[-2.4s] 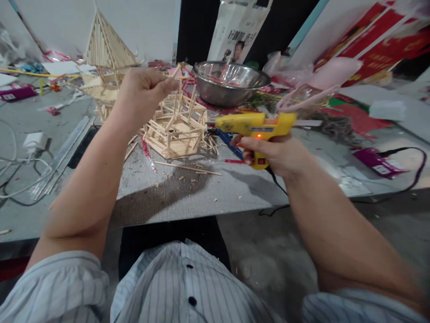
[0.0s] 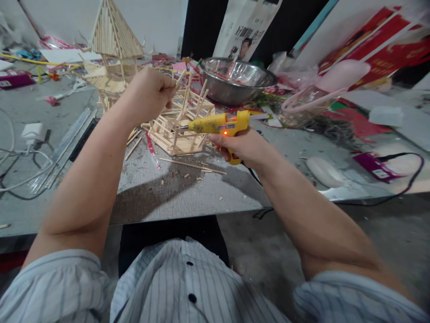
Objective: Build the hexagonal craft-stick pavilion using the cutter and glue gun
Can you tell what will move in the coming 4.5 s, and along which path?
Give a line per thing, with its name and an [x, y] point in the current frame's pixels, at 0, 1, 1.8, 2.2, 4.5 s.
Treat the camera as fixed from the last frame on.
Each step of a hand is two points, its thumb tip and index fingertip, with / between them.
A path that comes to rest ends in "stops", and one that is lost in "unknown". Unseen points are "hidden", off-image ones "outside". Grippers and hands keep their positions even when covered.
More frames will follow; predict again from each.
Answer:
yellow hot glue gun: [225, 128] [232, 126] [237, 130] [235, 130] [248, 128]
thin wooden craft stick: [175, 88] [178, 93] [182, 100] [188, 112] [193, 121]
left hand: [173, 91]/[168, 110] [172, 99]/[172, 111] [177, 106]/[174, 112] [181, 115]/[178, 118] [182, 123]/[183, 124]
right hand: [204, 137]/[211, 139] [208, 134]/[223, 142] [213, 135]/[228, 143] [211, 137]/[226, 143] [221, 133]/[235, 137]

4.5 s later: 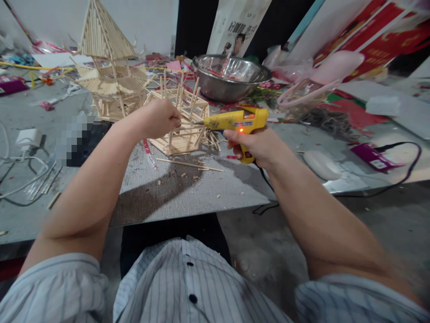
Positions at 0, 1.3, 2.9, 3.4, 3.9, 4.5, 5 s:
yellow hot glue gun: [242, 125] [244, 125] hidden hidden [239, 129] [215, 128] [215, 128]
thin wooden craft stick: [187, 120] [176, 105] [177, 106] [176, 106] [177, 103] [176, 98] [175, 100]
left hand: [176, 123]/[178, 124] [170, 101]/[171, 111] [168, 102]/[169, 112] [167, 104]/[169, 111] [166, 105]/[170, 110] [172, 100]/[172, 102] [171, 102]/[172, 102]

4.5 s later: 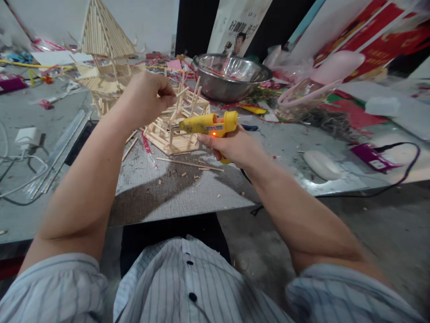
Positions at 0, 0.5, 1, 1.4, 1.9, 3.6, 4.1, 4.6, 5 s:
yellow hot glue gun: [216, 127] [216, 128] [258, 122] [270, 126] stops
thin wooden craft stick: [177, 97] [176, 98] [183, 102] [196, 114] hidden hidden hidden [190, 112] hidden
left hand: [173, 99]/[172, 101] [172, 101]/[172, 101] [176, 105]/[175, 106] [193, 118]/[189, 117] [191, 122]/[188, 120] [191, 123]/[188, 121] [192, 119]/[186, 120] [188, 110]/[186, 113] [174, 140]/[175, 124]
right hand: [193, 137]/[201, 139] [193, 138]/[202, 139] [236, 128]/[240, 137] [273, 129]/[258, 139] [277, 129]/[261, 139] [277, 130]/[262, 140] [279, 130]/[261, 139] [278, 130]/[261, 140] [275, 130]/[258, 141]

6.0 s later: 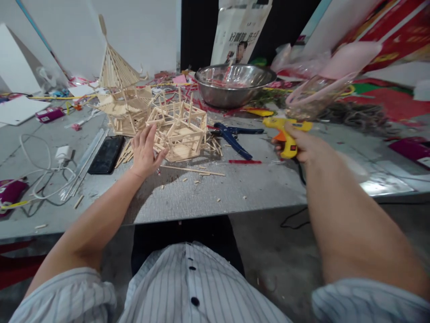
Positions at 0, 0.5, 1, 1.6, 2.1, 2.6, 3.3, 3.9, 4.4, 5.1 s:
yellow hot glue gun: [286, 131] [282, 137] [278, 145] stops
left hand: [169, 152]/[156, 125] [173, 156]/[166, 132] [173, 158]/[169, 134] [166, 140]/[165, 127] [168, 139]/[167, 129] [168, 138]/[167, 130] [169, 137]/[167, 130] [169, 137]/[167, 130] [159, 137]/[155, 125] [168, 153]/[169, 151]

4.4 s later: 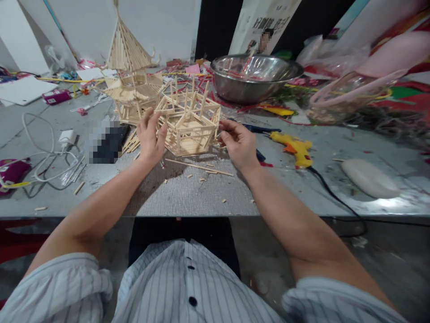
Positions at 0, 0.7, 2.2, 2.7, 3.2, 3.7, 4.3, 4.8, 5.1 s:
left hand: [165, 127]/[162, 114] [173, 145]/[174, 144] [172, 141]/[167, 148] [173, 141]/[170, 148] [170, 142]/[169, 148] [168, 141]/[168, 144] [169, 140]/[169, 143] [169, 141]/[169, 144] [165, 138]/[163, 142]
right hand: [219, 133]/[217, 122] [213, 140]/[208, 134] [210, 133]/[202, 128] [211, 128]/[204, 126] [209, 136]/[203, 133] [200, 144]/[198, 142] [200, 141]/[196, 141] [200, 142]/[195, 141] [207, 138]/[200, 135]

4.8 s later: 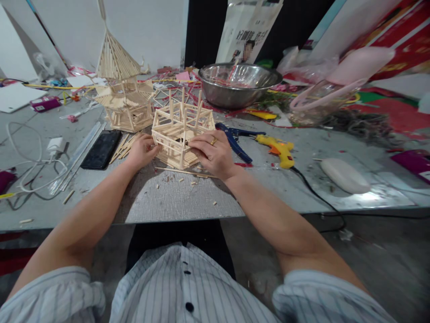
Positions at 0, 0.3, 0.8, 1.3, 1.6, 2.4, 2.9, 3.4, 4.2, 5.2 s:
left hand: [160, 146]/[161, 149] [157, 144]/[155, 147] [150, 136]/[147, 137] [180, 153]/[176, 143] [174, 150]/[173, 145] [172, 151]/[173, 145] [165, 146]/[164, 130] [150, 144]/[155, 140] [163, 142]/[158, 129] [191, 147]/[190, 142]
right hand: [190, 148]/[185, 147] [196, 143]/[189, 141] [220, 127]/[216, 125] [207, 141]/[205, 132] [203, 143]/[201, 137] [204, 143]/[200, 135] [207, 139]/[205, 130] [214, 133]/[214, 129] [209, 140]/[203, 134] [195, 145]/[190, 144]

